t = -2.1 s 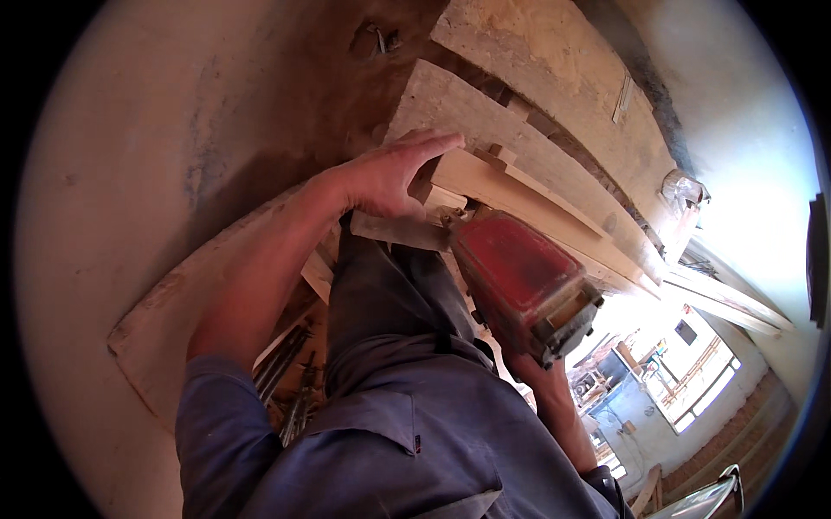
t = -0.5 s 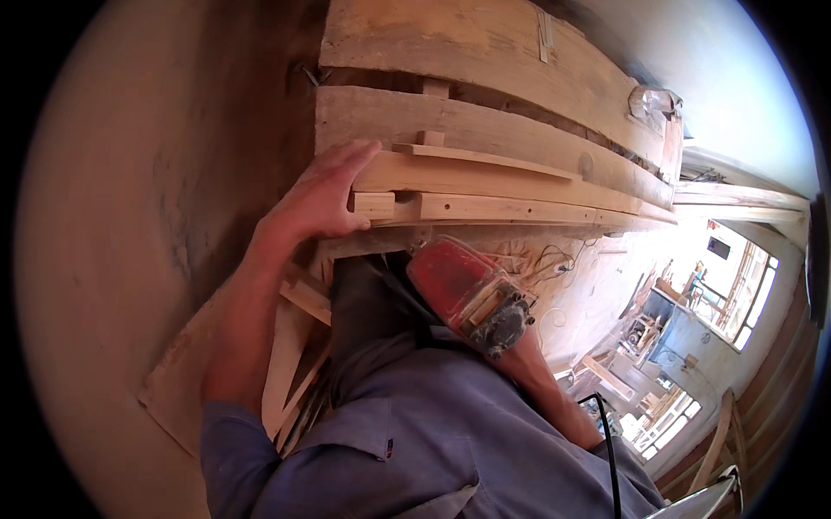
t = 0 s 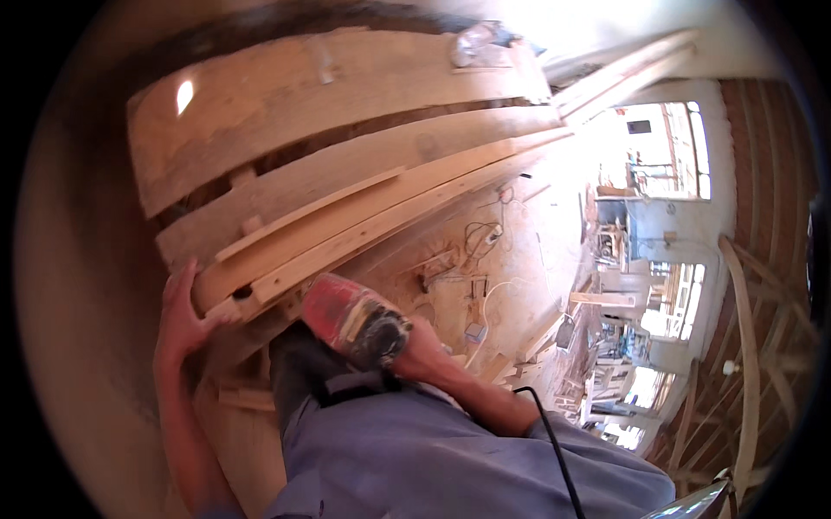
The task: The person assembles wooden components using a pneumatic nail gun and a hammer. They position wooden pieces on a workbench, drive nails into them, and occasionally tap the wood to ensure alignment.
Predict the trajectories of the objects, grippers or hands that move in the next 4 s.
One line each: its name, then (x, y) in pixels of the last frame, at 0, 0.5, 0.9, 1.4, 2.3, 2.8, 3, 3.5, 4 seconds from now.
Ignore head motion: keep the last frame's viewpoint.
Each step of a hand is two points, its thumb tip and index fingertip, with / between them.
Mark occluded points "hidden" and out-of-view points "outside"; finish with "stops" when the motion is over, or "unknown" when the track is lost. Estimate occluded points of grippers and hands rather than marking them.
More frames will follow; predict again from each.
red pneumatic nail gun: (353, 319) (360, 304) (370, 298) (412, 278) (296, 341) (314, 328) (321, 326) (313, 299) (315, 302)
left hand: (221, 318)/(196, 260) (268, 238)/(276, 218) (269, 234)/(281, 215) (270, 238)/(273, 227) (270, 235)/(273, 226) (267, 230)/(271, 227) (233, 238)/(246, 233) (223, 238)/(242, 232) (226, 241)/(245, 225)
right hand: (366, 349)/(368, 330) (381, 325)/(379, 310) (390, 317)/(390, 310) (413, 318)/(414, 301) (316, 370)/(307, 347) (330, 364)/(314, 338) (340, 366)/(326, 340) (334, 347)/(322, 328) (339, 357)/(318, 333)

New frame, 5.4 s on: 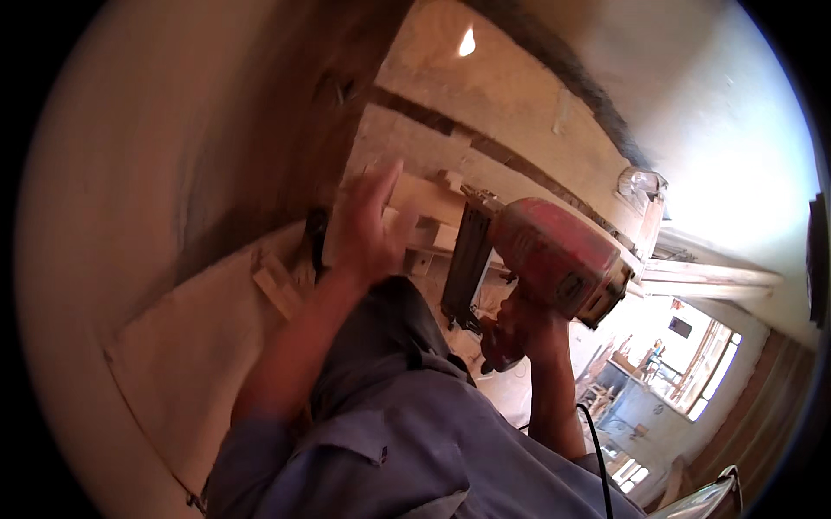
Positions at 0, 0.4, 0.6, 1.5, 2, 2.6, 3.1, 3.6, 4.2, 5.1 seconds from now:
red pneumatic nail gun: (552, 257) (639, 257) (650, 283) (647, 312) (650, 312) (651, 311) (651, 310) (649, 303) (635, 296) (627, 293)
long silver nail strip: hidden hidden hidden (620, 264) (622, 267) (617, 264) (625, 283) (624, 271) (604, 265) (584, 261)
left hand: (422, 210)/(408, 172) (499, 326)/(520, 313) (514, 335)/(534, 335) (629, 262)/(600, 264) (631, 269)/(605, 269) (620, 267)/(602, 268) (581, 281)/(599, 256) (599, 279)/(625, 275) (576, 278)/(601, 269) (581, 270)/(582, 247)
right hand: (510, 305)/(508, 282) (602, 295)/(592, 253) (618, 314)/(614, 274) (625, 328)/(630, 290) (624, 328)/(627, 290) (625, 331)/(626, 288) (626, 330)/(625, 290) (620, 325)/(621, 292) (612, 315)/(606, 282) (604, 313)/(598, 279)

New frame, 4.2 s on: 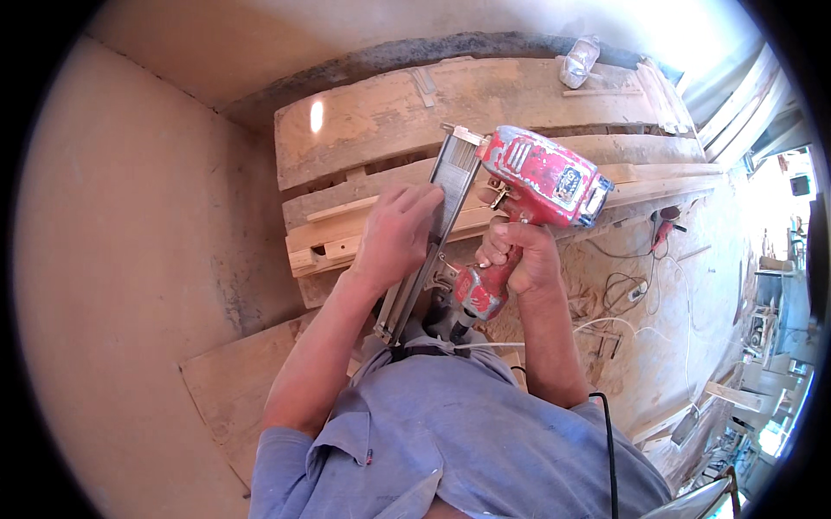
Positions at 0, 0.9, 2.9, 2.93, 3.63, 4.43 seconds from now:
red pneumatic nail gun: (539, 179) (542, 185) (423, 252) (415, 252) (343, 254) (363, 253)
left hand: (426, 220)/(441, 193) (443, 208)/(438, 188) (336, 302)/(328, 296) (332, 300)/(320, 294) (327, 289)/(310, 274) (331, 296)/(317, 280)
right hand: (505, 225)/(484, 196) (508, 229)/(488, 199) (434, 306)/(441, 309) (427, 305)/(435, 308) (359, 303)/(363, 305) (364, 313)/(369, 288)

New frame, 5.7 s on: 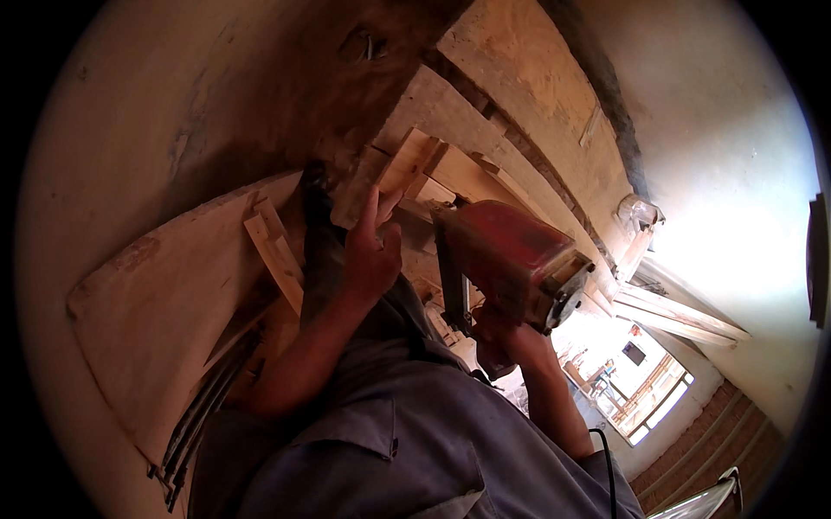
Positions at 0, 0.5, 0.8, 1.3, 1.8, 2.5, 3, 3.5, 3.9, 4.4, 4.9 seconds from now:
red pneumatic nail gun: (510, 263) (524, 272) (558, 263) (641, 287) (632, 321) (631, 318) (630, 316) (629, 313) (632, 315) (632, 322) (625, 291)
long silver nail strip: hidden hidden hidden hidden (611, 290) (587, 281) (580, 266) (581, 282) (584, 277) (563, 309) (542, 274)
left hand: (393, 228)/(376, 186) (387, 235)/(370, 195) (436, 295)/(432, 244) (485, 329)/(507, 319) (440, 377)/(443, 377) (609, 274)/(595, 270) (602, 256)/(572, 259) (606, 271)/(581, 274) (591, 280)/(582, 274) (577, 298)/(580, 284) (550, 263)/(549, 255)
right hand: (478, 315)/(477, 300) (482, 322)/(485, 318) (508, 312)/(507, 285) (601, 313)/(596, 279) (603, 337)/(607, 304) (598, 340)/(603, 305) (599, 336)/(599, 307) (597, 336)/(596, 302) (597, 341)/(601, 304) (596, 351)/(597, 329) (595, 324)/(583, 286)

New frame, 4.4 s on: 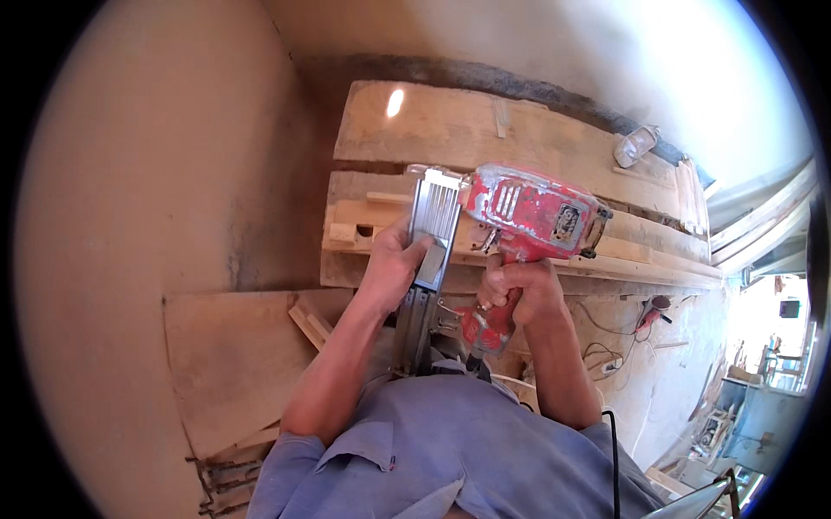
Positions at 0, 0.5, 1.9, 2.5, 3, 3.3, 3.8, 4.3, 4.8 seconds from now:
red pneumatic nail gun: (530, 215) (504, 197) (517, 208) (531, 229) (531, 234) (529, 234) (539, 253) stops
long silver nail strip: (432, 253) (425, 243) (442, 236) (455, 249) (455, 249) (468, 226) (488, 227) stops
short silver nail strip: hidden (418, 260) hidden (435, 232) (445, 240) (450, 243) (458, 249) (461, 250) (465, 252)
left hand: (431, 234)/(435, 224) (412, 229)/(425, 227) (428, 269)/(432, 248) (430, 239)/(435, 234) (444, 253)/(445, 236) (460, 257)/(457, 224) (368, 312)/(365, 303) (448, 262)/(460, 246) (453, 255)/(473, 247)
right hand: (500, 273)/(486, 250) (487, 248)/(462, 227) (496, 249)/(492, 251) (503, 262)/(507, 270) (504, 264)/(507, 272) (501, 264)/(505, 271) (512, 272)/(502, 254) (508, 274)/(509, 281) (508, 276)/(500, 266)

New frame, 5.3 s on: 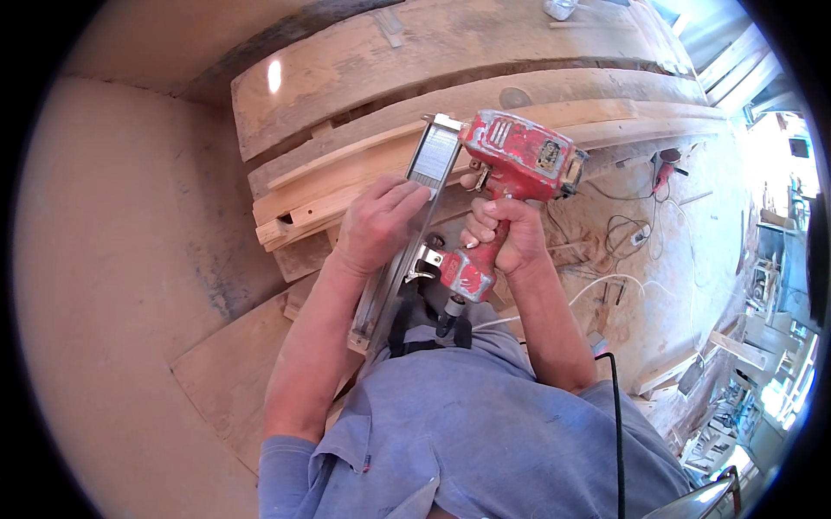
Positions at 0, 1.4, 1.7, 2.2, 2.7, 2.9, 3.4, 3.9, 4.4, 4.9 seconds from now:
red pneumatic nail gun: (521, 156) (541, 168) (445, 223) (330, 235) (355, 226) (358, 230) (360, 229) (330, 241) (389, 220) (354, 235)
left hand: (407, 206)/(425, 189) (402, 256)/(418, 241) (345, 286)/(343, 274) (303, 258)/(295, 249) (311, 263)/(299, 251) (310, 266)/(297, 253) (308, 272)/(297, 256) stops
right hand: (492, 205)/(468, 183) (512, 247)/(519, 258) (450, 288)/(464, 290) (362, 300)/(370, 302) (369, 290)/(372, 274) (373, 294)/(369, 280) (371, 301)/(373, 279) (343, 300)/(344, 287) (400, 309)/(400, 289) (365, 296)/(363, 275)

